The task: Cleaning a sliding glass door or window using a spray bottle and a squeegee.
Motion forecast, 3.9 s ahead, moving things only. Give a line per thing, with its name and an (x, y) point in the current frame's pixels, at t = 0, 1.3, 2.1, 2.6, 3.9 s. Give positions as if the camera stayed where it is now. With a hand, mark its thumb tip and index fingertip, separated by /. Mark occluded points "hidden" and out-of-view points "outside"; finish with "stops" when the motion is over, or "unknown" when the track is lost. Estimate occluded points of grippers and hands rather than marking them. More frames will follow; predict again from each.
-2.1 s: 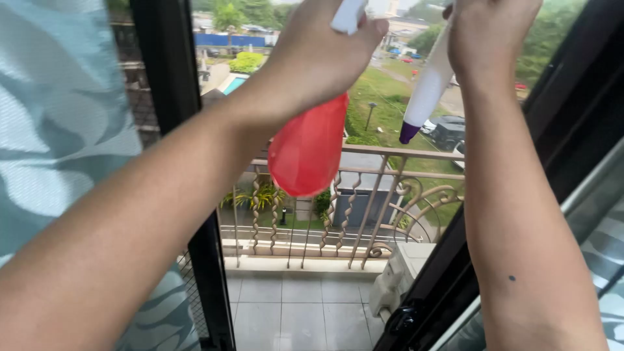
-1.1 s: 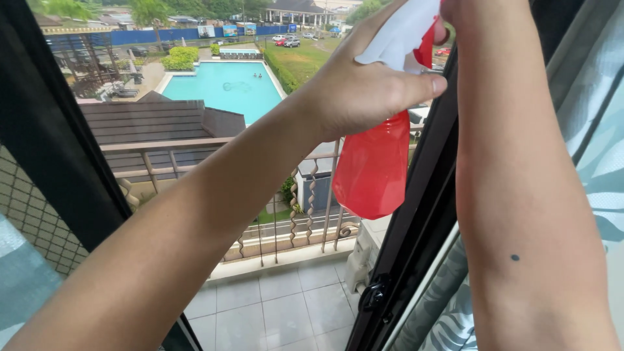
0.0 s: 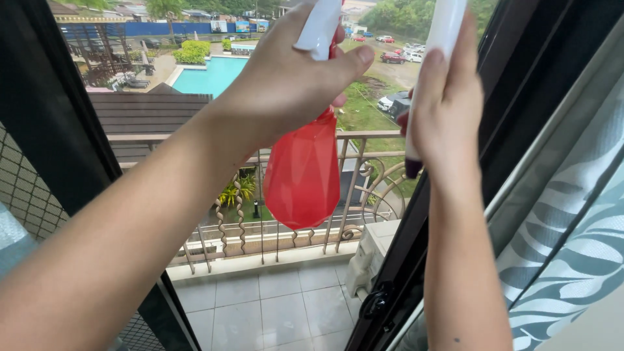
red spray bottle with white trigger head: (305, 132) (253, 146) (138, 143) (175, 229) (243, 315)
green and white squeegee: (447, 24) (465, 37) outside (261, 138) (299, 210)
left hand: (372, 54)/(341, 47) (308, 64)/(286, 58) (170, 34)/(165, 8) (211, 149)/(193, 142) (281, 279)/(264, 245)
right hand: (440, 67)/(466, 20) (436, 96)/(483, 52) outside (248, 182)/(278, 142) (345, 234)/(314, 192)

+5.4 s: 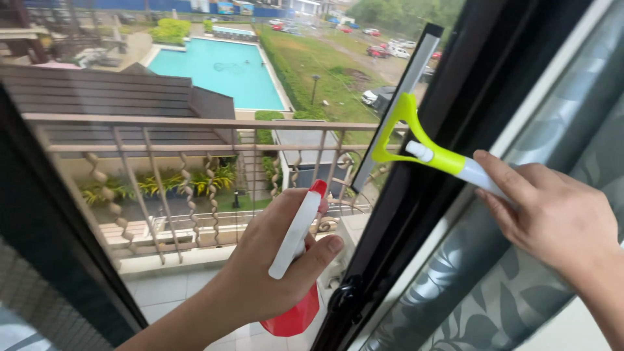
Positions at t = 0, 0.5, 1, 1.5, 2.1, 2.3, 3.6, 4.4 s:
red spray bottle with white trigger head: (295, 268) (198, 325) (200, 340) (255, 328) (240, 334) (218, 338) (243, 312) (261, 278)
green and white squeegee: (461, 168) (228, 208) (239, 243) (395, 231) (439, 239) (371, 234) (342, 255) (397, 237)
left hand: (334, 241)/(326, 207) (238, 286)/(221, 240) (239, 308)/(224, 266) (293, 305)/(287, 262) (278, 306)/(271, 264) (260, 309)/(249, 264) (278, 285)/(274, 240) (313, 242)/(302, 210)
right hand: (484, 194)/(483, 153) (280, 229)/(236, 185) (288, 250)/(249, 228) (422, 251)/(409, 218) (462, 265)/(456, 229) (395, 259)/(386, 223) (370, 271)/(350, 241) (416, 264)/(412, 218)

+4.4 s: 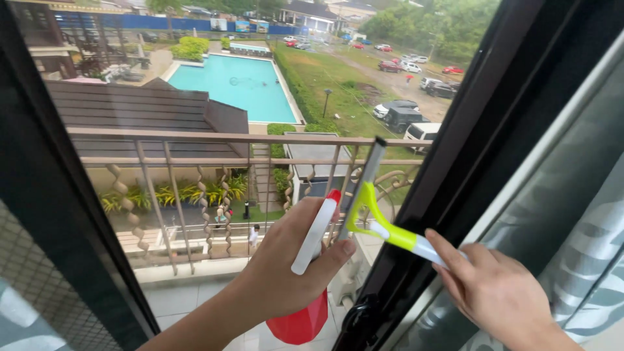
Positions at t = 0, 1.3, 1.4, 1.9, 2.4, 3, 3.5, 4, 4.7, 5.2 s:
red spray bottle with white trigger head: (305, 273) (298, 242) (306, 243) (317, 245) (308, 245) (305, 257) (308, 266) (303, 289) (311, 307) (267, 314)
green and white squeegee: (415, 244) (365, 170) (392, 172) (478, 184) (505, 132) (423, 129) (405, 211) (379, 284) (421, 258) (359, 265)
left hand: (349, 244)/(338, 217) (330, 219)/(318, 196) (338, 221)/(327, 198) (351, 221)/(340, 199) (341, 219)/(327, 197) (335, 232)/(326, 212) (334, 243)/(324, 224) (326, 263)/(318, 242) (337, 277)/(325, 255) (291, 285)/(281, 262)
right hand: (433, 269)/(429, 227) (393, 184)/(383, 152) (419, 189)/(415, 158) (503, 203)/(512, 179) (499, 172)/(521, 140) (412, 164)/(426, 141) (392, 231)/(404, 215) (366, 295)/(373, 289) (414, 266)/(397, 264) (348, 274)/(333, 279)

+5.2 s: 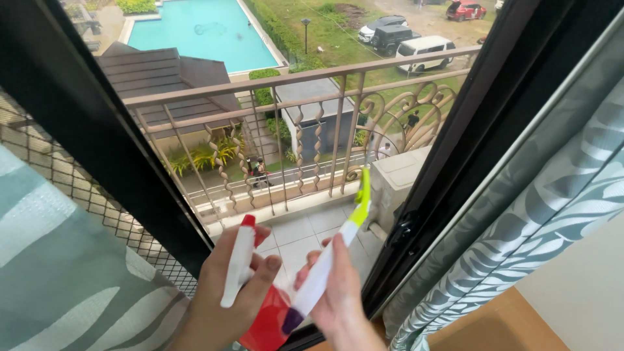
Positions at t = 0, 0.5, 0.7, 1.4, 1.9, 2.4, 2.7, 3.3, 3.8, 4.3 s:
red spray bottle with white trigger head: (255, 292) (229, 312) (247, 303) (213, 306) (208, 309) (234, 306) (202, 317) (219, 315) (227, 321) outside
green and white squeegee: (352, 225) (394, 235) (415, 196) (327, 218) (403, 193) (420, 156) (331, 183) (390, 198) (403, 202) (298, 241)
left hand: (276, 260)/(265, 237) (247, 277)/(229, 248) (269, 270)/(254, 241) (232, 274)/(220, 242) (225, 276)/(214, 251) (255, 272)/(243, 244) (220, 286)/(204, 247) (239, 288)/(222, 258) (245, 292)/(236, 262) (200, 327)/(188, 293)
right hand: (341, 235)/(326, 243) (383, 246)/(362, 244) (411, 203)/(391, 207) (313, 229)/(297, 236) (396, 197)/(371, 202) (409, 150)/(387, 159) (316, 186)/(295, 199) (382, 206)/(359, 210) (394, 202)/(376, 209) (287, 248)/(270, 255)

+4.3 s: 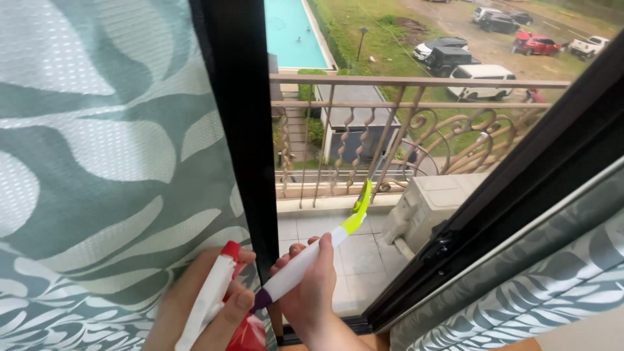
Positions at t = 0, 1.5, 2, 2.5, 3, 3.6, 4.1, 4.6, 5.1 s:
red spray bottle with white trigger head: (226, 312) (308, 218) (368, 197) (325, 212) (306, 223) (347, 198) (362, 194) (333, 197) (369, 167)
green and white squeegee: (343, 231) (370, 95) (543, 1) (380, 210) (366, 136) (490, 21) (454, 163) (366, 201) (399, 63)
left hand: (250, 291)/(238, 258) (338, 182)/(316, 164) (398, 174)/(379, 149) (353, 191)/(330, 168) (332, 192)/(308, 165) (375, 170)/(357, 142) (395, 170)/(374, 141) (369, 177)/(341, 151) (392, 143)/(376, 117)
right hand: (332, 236)/(314, 240) (419, 88)/(395, 61) (540, 50)/(558, 31) (369, 223)/(374, 220) (404, 147)/(398, 117) (531, 44)/(542, 2) (443, 185)/(446, 180) (384, 228)/(389, 208) (437, 78)/(440, 44)

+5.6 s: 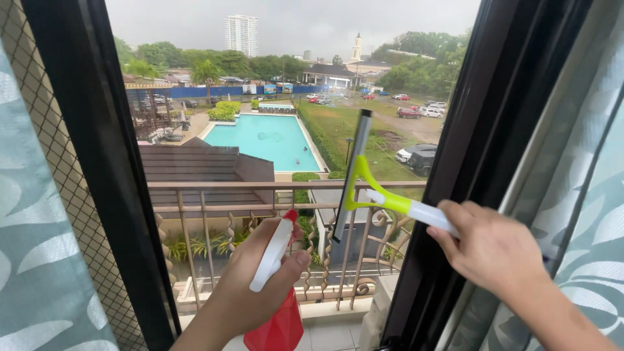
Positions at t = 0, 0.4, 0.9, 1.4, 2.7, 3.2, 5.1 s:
red spray bottle with white trigger head: (275, 288) (258, 277) (187, 251) (158, 240) (227, 260) (232, 267) (243, 319)
green and white squeegee: (409, 208) (401, 301) (328, 103) (229, 110) (391, 109) (382, 130) hidden
left hand: (304, 254)/(299, 234) (282, 240)/(279, 221) (222, 213)/(212, 188) (192, 186)/(177, 168) (253, 221)/(243, 198) (256, 233)/(251, 206) (260, 283)/(261, 261)
right hand: (428, 228)/(442, 210) (396, 331)/(394, 321) (322, 160)/(337, 137) (199, 56)/(221, 61) (371, 115)/(382, 107) (378, 79)/(376, 95) unknown

